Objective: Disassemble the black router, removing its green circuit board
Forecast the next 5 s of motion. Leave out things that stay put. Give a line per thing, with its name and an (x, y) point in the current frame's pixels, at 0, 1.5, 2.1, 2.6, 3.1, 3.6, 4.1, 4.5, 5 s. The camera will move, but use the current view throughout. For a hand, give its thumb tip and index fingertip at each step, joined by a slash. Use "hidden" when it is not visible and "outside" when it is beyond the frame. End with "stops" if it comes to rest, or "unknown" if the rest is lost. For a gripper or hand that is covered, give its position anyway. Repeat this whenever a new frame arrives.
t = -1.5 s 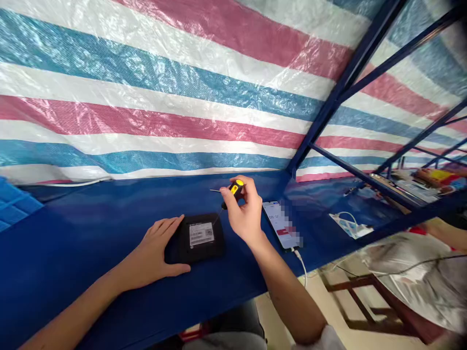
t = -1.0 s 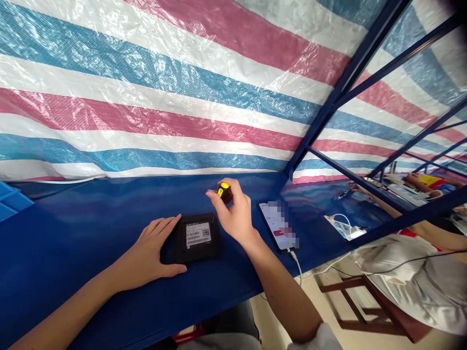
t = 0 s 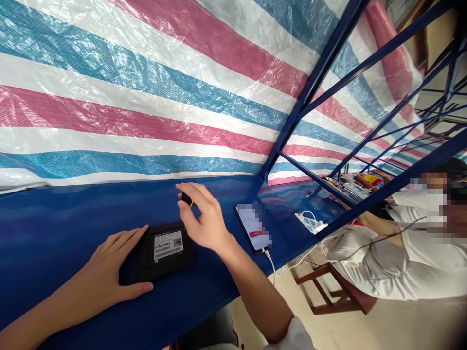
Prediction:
black and yellow screwdriver: (187, 202) (188, 205) (190, 204) (188, 205) (190, 207) (186, 204) (187, 204) (185, 205) (162, 204)
left hand: (145, 276)/(144, 226) (146, 272)/(146, 227) (151, 274)/(147, 227) (148, 279)/(146, 227) (149, 280)/(147, 227) (148, 278)/(146, 227) (147, 281)/(146, 227) (148, 286)/(147, 226) (150, 288)/(149, 226)
right hand: (182, 201)/(170, 188) (187, 201)/(170, 189) (183, 204)/(176, 193) (183, 206)/(175, 196) (175, 206)/(176, 194) (185, 205)/(170, 187) (186, 204)/(173, 188) (186, 207)/(174, 188) (146, 207)/(150, 195)

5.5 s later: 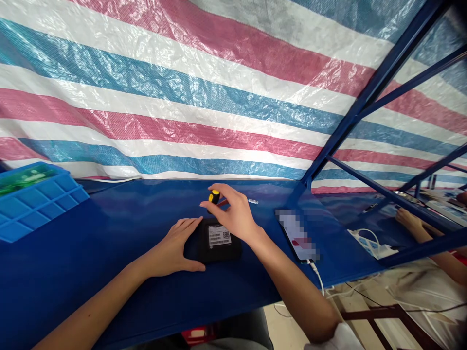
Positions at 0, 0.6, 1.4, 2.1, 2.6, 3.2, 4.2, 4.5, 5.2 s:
black and yellow screwdriver: (213, 199) (210, 199) (211, 202) (207, 200) (214, 199) (215, 198) (216, 198) (215, 200) (221, 217)
right hand: (199, 202)/(203, 192) (198, 201)/(200, 192) (198, 203)/(196, 193) (206, 200)/(191, 187) (201, 204)/(201, 194) (206, 200)/(204, 190) (212, 199)/(203, 186) (212, 201)/(202, 182) (211, 219)/(212, 208)

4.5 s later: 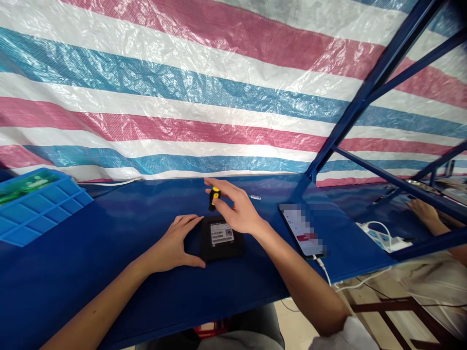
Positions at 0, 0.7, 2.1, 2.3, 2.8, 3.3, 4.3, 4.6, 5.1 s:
black router with white label: (222, 238) (220, 240) (211, 240) (211, 240) (214, 240) (217, 241) stops
black and yellow screwdriver: (214, 198) (220, 216) (205, 223) (207, 222) (211, 220) stops
right hand: (211, 199)/(199, 180) (210, 219)/(209, 206) (199, 229)/(189, 215) (203, 224)/(188, 214) (200, 232)/(194, 212) (208, 224)/(193, 210) (203, 224)/(200, 210) (215, 223)/(191, 203) (208, 226)/(200, 214)

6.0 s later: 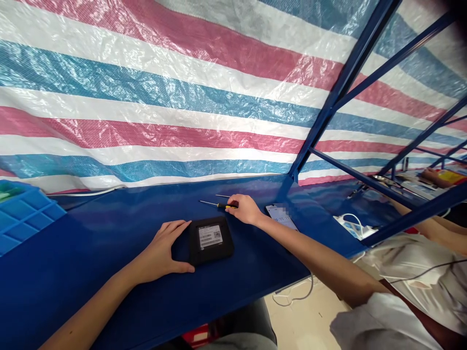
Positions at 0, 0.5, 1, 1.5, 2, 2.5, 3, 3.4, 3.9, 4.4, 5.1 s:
black router with white label: (211, 239) (211, 240) (211, 240) (210, 239) (208, 236) (203, 230) (179, 253) (179, 252) (183, 251) (183, 253) (176, 254)
slim blue-handled screwdriver: (226, 195) (233, 197) (253, 199) (267, 243) (257, 233) (257, 224) (248, 242) (244, 237) (228, 241) (219, 240) (229, 234)
left hand: (195, 266)/(191, 221) (195, 266)/(190, 221) (193, 267)/(192, 220) (196, 268)/(192, 219) (190, 255)/(187, 226) (201, 259)/(179, 219) (154, 284)/(168, 229) (149, 246)/(149, 224) (172, 284)/(155, 240) (174, 288)/(155, 239) (156, 284)/(157, 231)
right hand: (226, 210)/(227, 207) (234, 199)/(234, 194) (260, 203)/(258, 205) (254, 243)/(256, 244) (234, 238)/(237, 240) (234, 233)/(235, 237) (230, 256)/(233, 256) (237, 247)/(237, 249) (236, 246)/(237, 248) (235, 246)/(237, 247) (241, 248)/(238, 253)

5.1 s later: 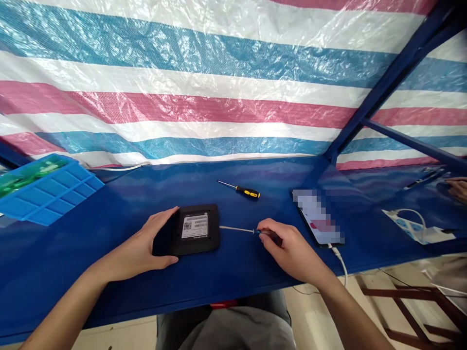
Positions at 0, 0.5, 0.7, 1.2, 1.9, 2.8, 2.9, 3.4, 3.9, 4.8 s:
slim blue-handled screwdriver: (249, 230) (245, 231) (244, 230) (236, 230) (225, 231) (237, 227) (240, 228) (236, 226) (244, 233) (245, 237)
left hand: (177, 254)/(178, 207) (178, 257)/(183, 206) (178, 257)/(184, 205) (179, 257)/(184, 205) (182, 256)/(188, 211) stops
right hand: (260, 234)/(257, 239) (260, 231)/(249, 235) (257, 229)/(248, 235) (247, 229)/(246, 238) (231, 225)/(238, 232) (246, 226)/(248, 233) (248, 227)/(251, 235) (247, 227)/(249, 235) (249, 233)/(250, 244) (248, 235)/(248, 244)

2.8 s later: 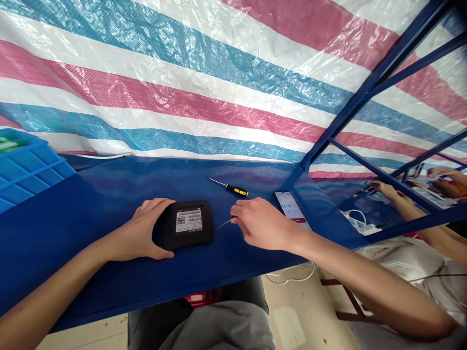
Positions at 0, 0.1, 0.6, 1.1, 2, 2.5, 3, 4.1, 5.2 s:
slim blue-handled screwdriver: (229, 221) (231, 222) (228, 220) (234, 227) (234, 230) (233, 226) (227, 220) (228, 221) (228, 226)
right hand: (237, 219)/(238, 226) (238, 220)/(241, 228) (238, 220)/(239, 228) (239, 227)/(239, 237) (237, 229)/(236, 237) (240, 226)/(242, 237) (238, 218)/(240, 227) (236, 220)/(240, 229) (235, 226)/(240, 234)

